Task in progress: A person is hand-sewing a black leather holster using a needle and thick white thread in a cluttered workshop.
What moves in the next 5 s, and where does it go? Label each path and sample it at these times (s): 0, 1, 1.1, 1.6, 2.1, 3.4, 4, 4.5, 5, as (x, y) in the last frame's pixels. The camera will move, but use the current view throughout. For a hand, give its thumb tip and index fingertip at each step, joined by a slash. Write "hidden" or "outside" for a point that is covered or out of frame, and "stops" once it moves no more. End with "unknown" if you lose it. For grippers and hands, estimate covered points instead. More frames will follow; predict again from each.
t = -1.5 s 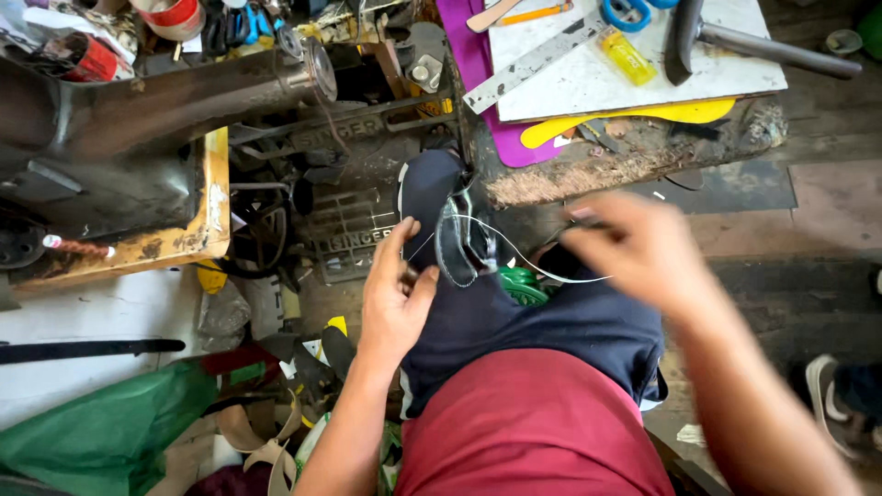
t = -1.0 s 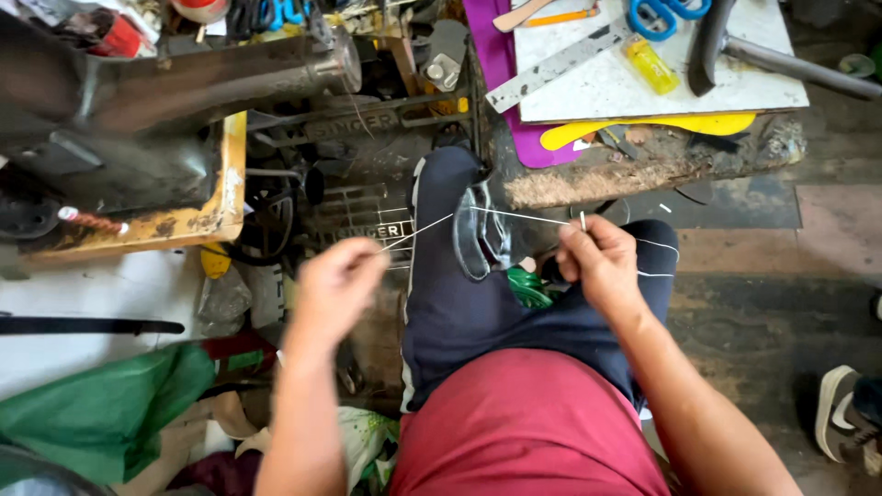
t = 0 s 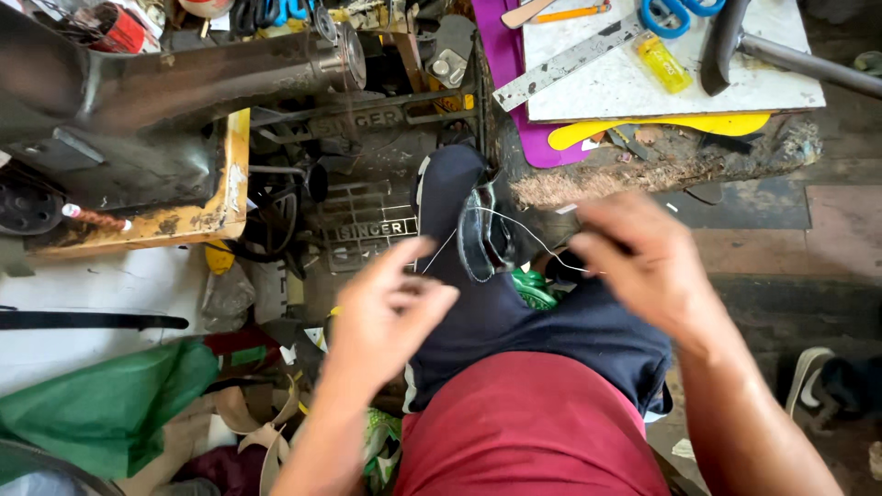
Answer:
black leather holster: (482, 231) (489, 222) (488, 218) (480, 198) (490, 204) (480, 223) (478, 222) (477, 217) (477, 213)
thick white thread: (515, 225) (564, 258) (570, 262) (548, 259) (516, 247) hidden hidden hidden (549, 175)
left hand: (439, 290)/(426, 243) (480, 259)/(465, 204) (479, 253)/(464, 197) (466, 218)/(461, 183) (428, 213)/(426, 206) (443, 222)/(454, 215) (441, 217)/(453, 220) (439, 218)/(452, 223) (444, 215)/(446, 219)
right hand: (585, 236)/(582, 207) (492, 214)/(498, 217) (492, 204)/(492, 200) (485, 182)/(478, 176) (484, 182)/(482, 179) (480, 187)/(486, 178) (484, 194)/(492, 191) (492, 194)/(507, 195) (656, 152)/(655, 187)

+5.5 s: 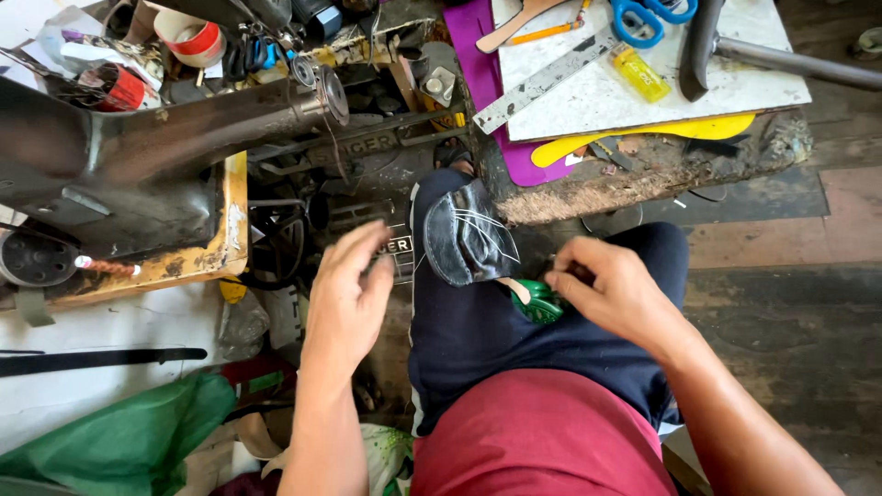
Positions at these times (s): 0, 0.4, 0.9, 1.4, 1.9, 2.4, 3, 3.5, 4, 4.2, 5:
black leather holster: (466, 237) (467, 236) (467, 234) (449, 245) (442, 252) (438, 245) (461, 235) (472, 235) (472, 235) (472, 235) (461, 243)
thick white thread: (485, 227) (480, 229) (484, 229) (472, 262) (452, 255) (495, 252) (545, 262) (508, 232) (513, 210) (487, 208) (441, 224)
wooden-handled stitching awl needle: hidden (546, 272) (548, 285) (552, 313) (503, 264) hidden hidden hidden hidden (591, 214) hidden
left hand: (392, 264)/(399, 246) (476, 239)/(435, 193) (452, 233)/(436, 196) (435, 254)/(422, 209) (424, 271)/(414, 222) (419, 251)/(403, 207) (451, 269)/(425, 217) (376, 287)/(370, 273) (428, 259)/(440, 257) (322, 297)/(334, 288) (382, 246)/(385, 258)
right hand: (552, 282)/(553, 275) (524, 275)/(520, 254) (517, 277)/(512, 262) (511, 309)/(519, 315) (485, 270)/(477, 242) (587, 292)/(580, 304) (787, 296)/(803, 286) (531, 265)/(527, 230) (607, 216)/(593, 234) (603, 174)/(582, 195) (455, 307)/(494, 249)

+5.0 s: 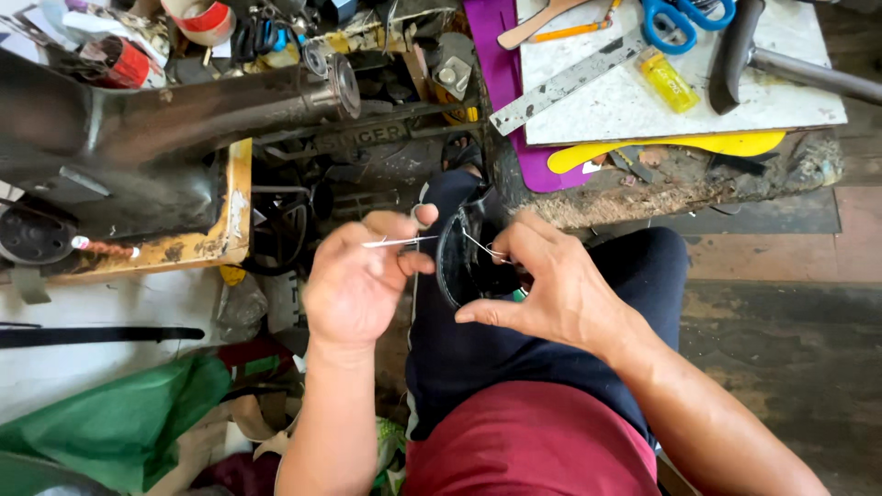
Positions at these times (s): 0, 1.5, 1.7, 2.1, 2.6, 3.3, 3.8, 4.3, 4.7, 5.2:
black leather holster: (473, 255) (483, 248) (484, 252) (467, 251) (474, 249) (498, 240) stops
thick white thread: (455, 237) (495, 234) (495, 234) (495, 234) hidden hidden (418, 225) (473, 235) (473, 244) (514, 225)
wooden-handled stitching awl needle: hidden (696, 200) (569, 247) (511, 238) (470, 236) (501, 227) (523, 221) (518, 220) hidden hidden
left hand: (392, 256)/(394, 270) (380, 273)/(373, 262) (477, 312)/(443, 240) (457, 298)/(447, 246) (471, 298)/(458, 240) (440, 273)/(444, 217) (342, 221)/(357, 225) (454, 273)/(475, 267) (462, 269)/(467, 246) (458, 265)/(467, 256)
right hand: (463, 323)/(508, 265) (662, 206)/(651, 167) (556, 248)/(548, 227) (489, 239)/(481, 236) (477, 253)/(492, 253) (491, 237)/(491, 232) (510, 235)/(510, 234) (515, 233)/(511, 242) (511, 238)/(509, 241) (492, 242)/(506, 240)

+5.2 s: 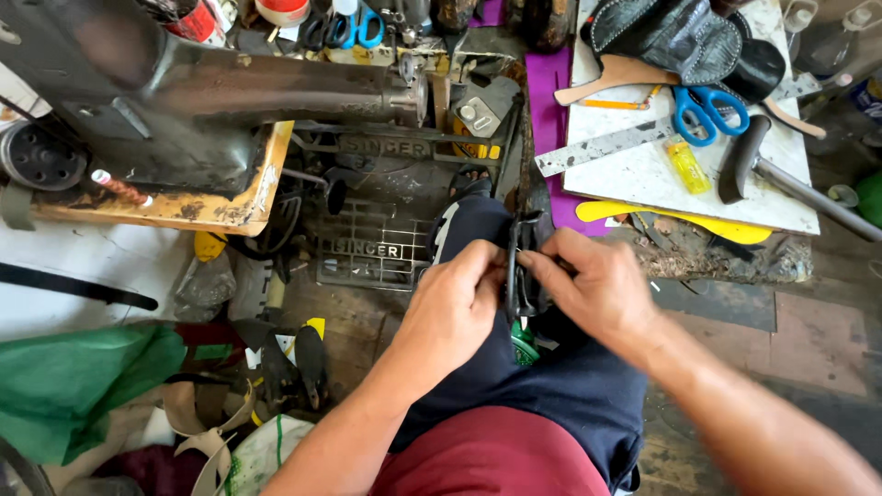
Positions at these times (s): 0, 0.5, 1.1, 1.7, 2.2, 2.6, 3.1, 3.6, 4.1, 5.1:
black leather holster: (525, 270) (521, 270) (521, 269) (505, 267) (494, 264) (477, 271) (496, 263) (501, 265) (503, 266) (522, 263)
thick white thread: (546, 255) (578, 248) (535, 276) (570, 277) (504, 267) (472, 272) (576, 296) (567, 299) (517, 259) (541, 254)
wooden-handled stitching awl needle: hidden hidden (613, 314) (690, 318) (553, 289) (515, 287) (529, 290) (544, 294) (561, 298) (562, 288)
left hand: (497, 278)/(505, 271) (523, 301)/(498, 256) (430, 282)/(423, 266) (510, 285)/(504, 234) (484, 278)/(479, 230) (473, 289)/(472, 241) (486, 275)/(481, 229) (388, 268)/(395, 256) (490, 265)/(502, 247) (481, 273)/(487, 272)
right hand: (526, 265)/(538, 266) (693, 231)/(698, 257) (574, 315)/(586, 320) (640, 307)/(643, 300) (535, 289)/(530, 270) (500, 290)/(489, 281) (721, 353)/(715, 371) (752, 358)/(743, 376) (557, 302)/(549, 275) (540, 299)/(567, 252)

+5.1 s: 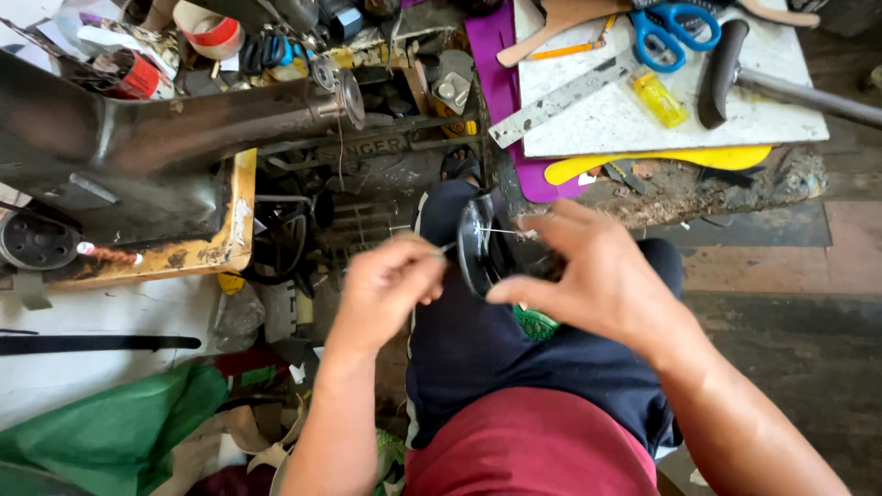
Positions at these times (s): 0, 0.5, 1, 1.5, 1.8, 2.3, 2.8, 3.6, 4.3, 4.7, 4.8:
black leather holster: (484, 245) (477, 248) (479, 247) (477, 246) (484, 242) (453, 251) (458, 250) (474, 239) (494, 241) stops
thick white thread: (502, 231) (488, 240) (489, 242) (499, 227) (470, 263) (470, 263) (470, 263) (449, 257) (428, 252) (466, 236) (466, 239)
wooden-handled stitching awl needle: (530, 263) (525, 258) (528, 254) (622, 206) (596, 218) (506, 242) (488, 241) (502, 230) (510, 216) hidden hidden
left hand: (441, 265)/(448, 263) (432, 226)/(442, 221) (461, 234)/(425, 251) (416, 253)/(411, 241) (464, 291)/(445, 237) (440, 284)/(448, 253) (445, 285)/(449, 245) (464, 279)/(455, 230) (361, 243)/(369, 235) (453, 255)/(461, 239) (455, 261)/(458, 241)
right hand: (496, 283)/(520, 226) (469, 311)/(509, 256) (469, 304)/(514, 258) (590, 244)/(582, 191) (565, 234)/(556, 191) (483, 251)/(474, 245) (477, 247)/(473, 239) (495, 239)/(483, 229) (496, 232)/(504, 233) (496, 237)/(503, 244) (499, 237)/(504, 249)

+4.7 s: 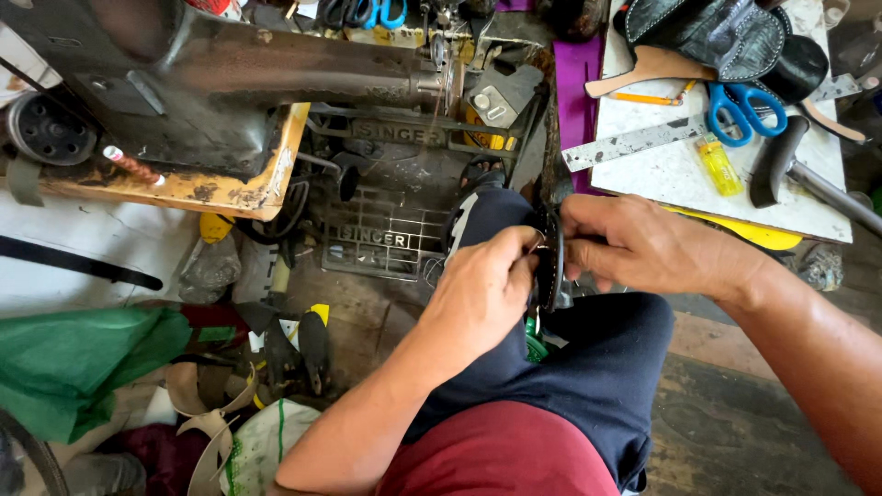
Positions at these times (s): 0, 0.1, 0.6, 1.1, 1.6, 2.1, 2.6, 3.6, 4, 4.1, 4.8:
black leather holster: (553, 259) (554, 260) (550, 261) (555, 254) (543, 258) (539, 258) (520, 254) stops
thick white thread: (540, 245) (539, 248) (565, 243) (588, 239) (555, 258) (562, 259) (564, 277) (589, 308) (577, 303) (566, 299) (557, 259)
wooden-handled stitching awl needle: hidden hidden hidden hidden hidden (624, 308) (637, 324) hidden hidden hidden (599, 290)
left hand: (528, 260)/(537, 246) (528, 266)/(534, 248) (522, 271)/(524, 272) (576, 296)/(538, 233) (433, 270)/(436, 261) (544, 305)/(512, 234) (531, 270)/(516, 220) (544, 282)/(533, 230) (399, 255)/(404, 245) (425, 257)/(425, 235) (513, 267)/(518, 266)
right hand: (573, 253)/(578, 262) (574, 254)/(577, 266) (558, 259)/(566, 254) (655, 237)/(653, 259) (603, 302)/(607, 305) (596, 303)/(599, 284) (609, 324)/(606, 345) (717, 383)/(711, 383) (735, 372)/(731, 378) (732, 349)/(723, 339) (578, 271)/(575, 265)

